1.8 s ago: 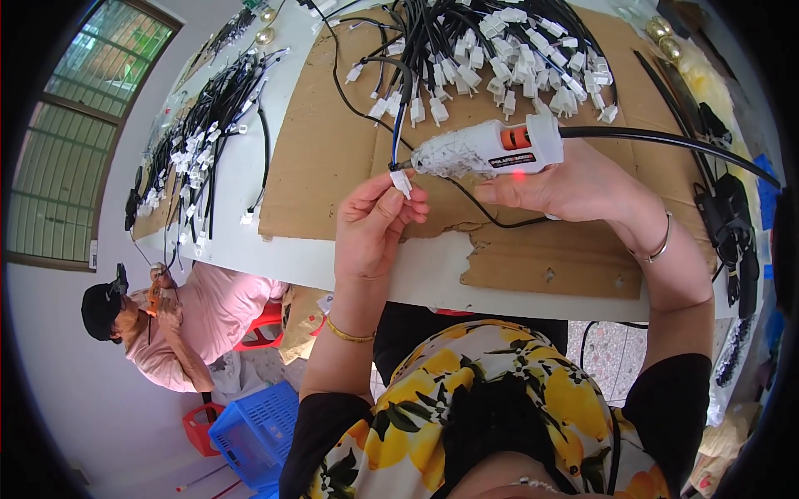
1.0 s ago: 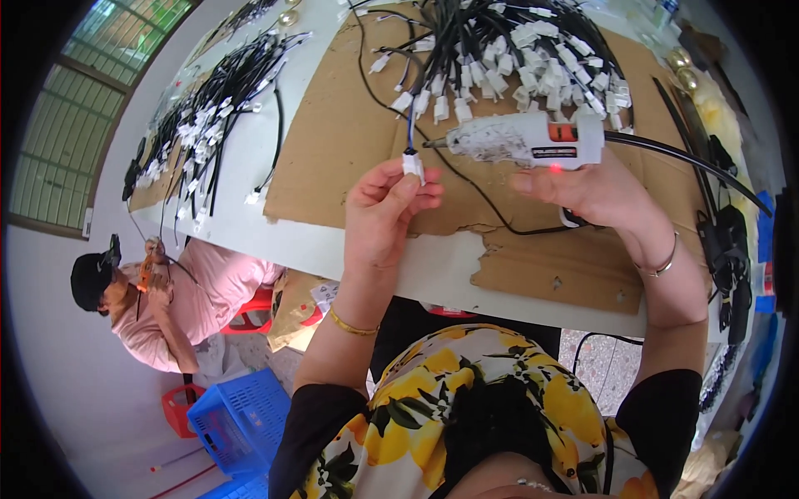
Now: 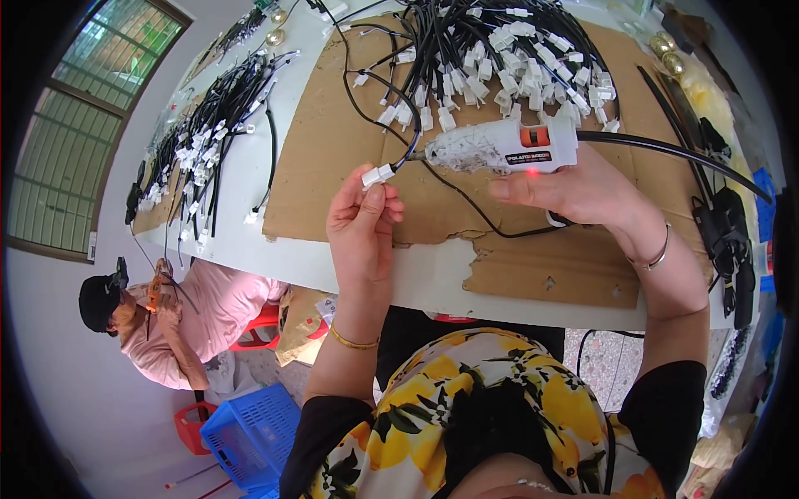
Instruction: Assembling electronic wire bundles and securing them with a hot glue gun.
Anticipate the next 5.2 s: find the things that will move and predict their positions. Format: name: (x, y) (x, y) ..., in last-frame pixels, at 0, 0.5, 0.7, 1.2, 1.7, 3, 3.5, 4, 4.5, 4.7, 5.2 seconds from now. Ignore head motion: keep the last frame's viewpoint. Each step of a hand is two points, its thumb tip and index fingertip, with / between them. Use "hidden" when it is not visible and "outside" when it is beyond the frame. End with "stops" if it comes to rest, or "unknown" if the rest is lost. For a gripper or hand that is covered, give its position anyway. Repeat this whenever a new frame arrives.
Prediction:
white hot glue gun: (509, 146) (507, 148) (506, 152) (496, 162) (493, 164) (497, 159) (495, 161) (493, 165) (495, 164) (493, 167) (497, 152)
left hand: (375, 187)/(373, 167) (370, 186)/(381, 167) (385, 190)/(392, 169) (387, 190)/(391, 168) stops
right hand: (495, 194)/(490, 162) (499, 192)/(491, 168) (499, 197)/(496, 176) (485, 203)/(486, 178) (481, 202)/(487, 182) (485, 200)/(488, 174) (486, 200)/(489, 180) (491, 206)/(486, 187) (487, 205)/(490, 187) (485, 206)/(490, 189) (489, 191)/(493, 174)

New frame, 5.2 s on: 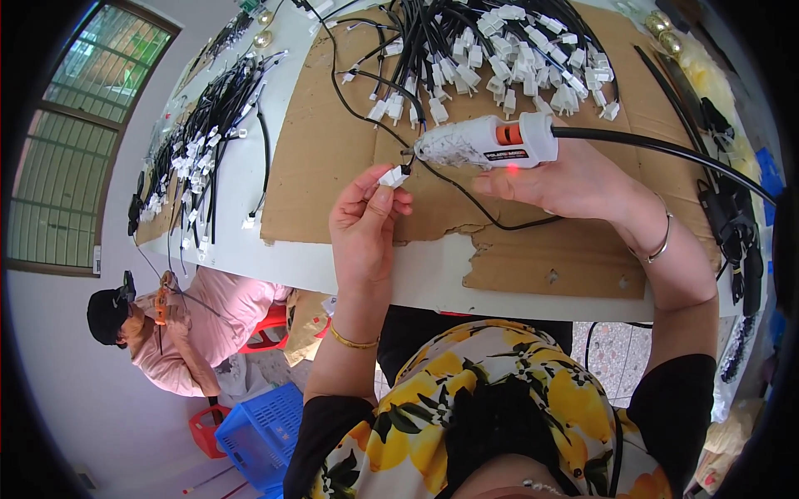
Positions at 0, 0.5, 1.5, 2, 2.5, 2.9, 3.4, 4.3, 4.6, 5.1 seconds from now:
white hot glue gun: (492, 142) (489, 152) (492, 156) (489, 159) (488, 162) (486, 164) (483, 160) (478, 158) (482, 154) (482, 153)
left hand: (387, 187)/(389, 164) (386, 187)/(388, 164) (366, 180)/(393, 172) (367, 181)/(396, 182) (366, 181)/(395, 184) (368, 182)/(397, 186) (364, 183)/(395, 189) (361, 189)/(388, 199) stops
right hand: (485, 184)/(489, 165) (483, 201)/(483, 175) (478, 197)/(490, 186) (477, 199)/(483, 183) (475, 200)/(485, 181) (472, 204)/(484, 187) (473, 205)/(477, 187) (468, 202)/(476, 196) (468, 201)/(474, 196) (470, 204)/(465, 183)

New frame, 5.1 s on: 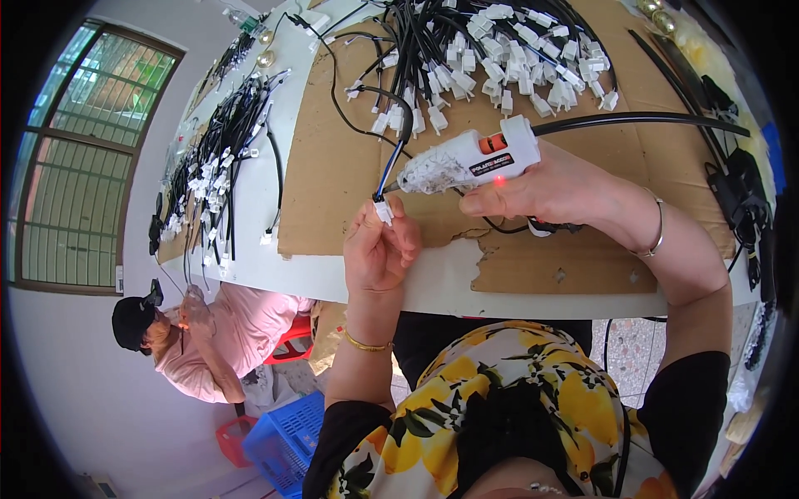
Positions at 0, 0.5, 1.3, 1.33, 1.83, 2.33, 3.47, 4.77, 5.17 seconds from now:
white hot glue gun: (474, 160) (472, 162) (479, 154) (480, 152) (488, 146) (490, 150) (480, 165) stops
black cable with white connector: (408, 119) (408, 119) (407, 120) (407, 119) (402, 110) (395, 104) (413, 112) stops
left hand: (365, 202)/(394, 210) (365, 201)/(394, 210) (364, 197)/(395, 197) (364, 197)/(395, 197) (376, 197)/(389, 182) (385, 199)/(380, 184) (393, 200)/(380, 185) stops
right hand: (465, 211)/(462, 190) (465, 216)/(458, 194) (470, 206)/(466, 175) (470, 204)/(466, 174) (476, 202)/(473, 163) (480, 204)/(484, 178) (475, 207)/(478, 182) stops

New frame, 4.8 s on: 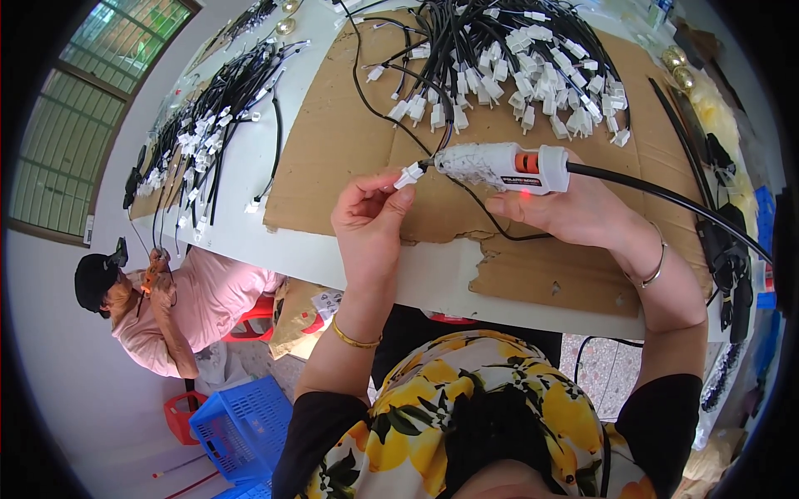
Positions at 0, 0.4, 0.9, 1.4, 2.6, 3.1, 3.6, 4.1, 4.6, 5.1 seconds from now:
white hot glue gun: (507, 167) (507, 168) (520, 149) (515, 156) (510, 149) (517, 143) (532, 141) (531, 129) (529, 139) (522, 140)
black cable with white connector: (448, 106) (449, 106) (443, 99) (439, 101) (444, 108) (437, 103) (417, 93) (342, 107) (291, 121) (304, 151)
left hand: (410, 190)/(399, 177) (409, 188)/(398, 175) (394, 179)/(389, 166) (388, 181)/(385, 161) (390, 184)/(387, 164) (357, 173)/(376, 166) (316, 135)/(341, 140) (139, 7)/(160, 0) (229, 169)/(245, 172) (271, 211)/(273, 209)
right hand: (496, 205)/(499, 186) (497, 208)/(496, 185) (499, 196)/(504, 175) (496, 206)/(497, 176) (494, 196)/(495, 171) (501, 186)/(489, 158) (513, 186)/(503, 161) (518, 163)/(517, 155) (515, 173)/(516, 166) (512, 179)/(504, 157)

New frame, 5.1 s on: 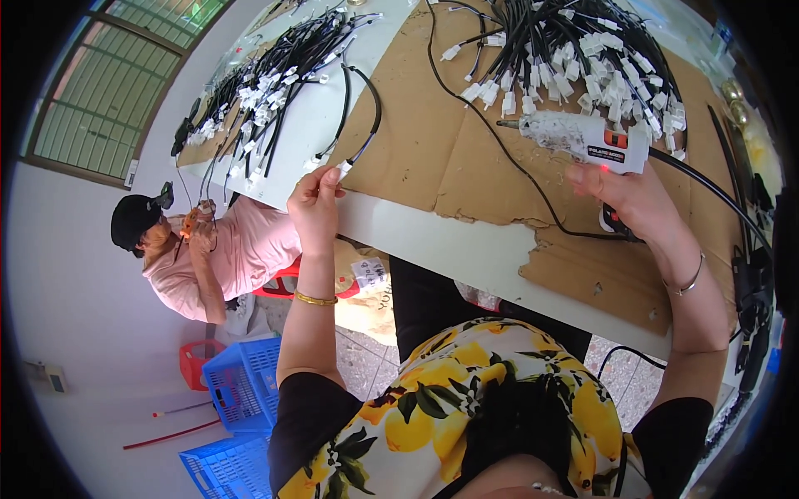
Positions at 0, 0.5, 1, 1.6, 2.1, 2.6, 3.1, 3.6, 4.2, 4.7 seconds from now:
white hot glue gun: (591, 140) (589, 141) (586, 148) (587, 150) (584, 161) (611, 145) (646, 186) (585, 159) (583, 113) (623, 152)
black cable with white connector: (377, 115) (369, 107) (363, 104) stops
left hand: (333, 169)/(335, 167) (332, 161)/(328, 159) (323, 169)/(320, 165) (308, 163)/(304, 153) (291, 173)/(281, 161) (444, 239)/(448, 231) (539, 246)/(548, 228) (585, 222)/(593, 187) (593, 191)/(596, 158) (601, 208)/(604, 180)
right hand: (578, 174)/(571, 153) (574, 175)/(569, 154) (568, 181)/(570, 160) (570, 181)/(570, 164) (562, 198)/(565, 176) (594, 183)/(586, 155) (625, 215)/(626, 199) (587, 214)/(591, 175) (664, 191)/(674, 150) (678, 202)/(684, 182)

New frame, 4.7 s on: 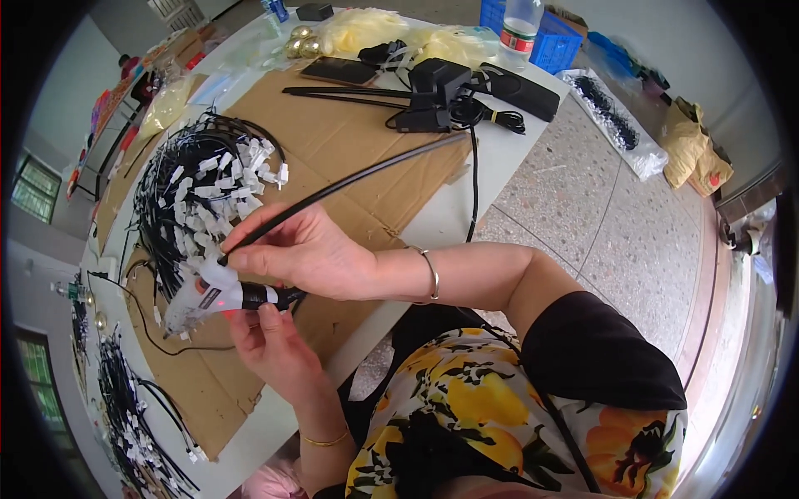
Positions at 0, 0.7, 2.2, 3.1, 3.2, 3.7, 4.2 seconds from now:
white hot glue gun: (207, 293) hidden (229, 318) (227, 313) (225, 314) (199, 287) (206, 238)
left hand: (263, 310)/(248, 292) (216, 347)/(223, 342) (260, 351)/(267, 332) (264, 350)/(263, 329) (263, 348)/(262, 328) (248, 330)/(244, 304) (246, 293)/(245, 289)
right hand: (239, 267)/(228, 250) (421, 243)/(421, 231) (327, 82)/(340, 54) (311, 35)/(322, 10) (307, 41)/(313, 21) (309, 320)/(258, 285) (234, 295)/(236, 299)

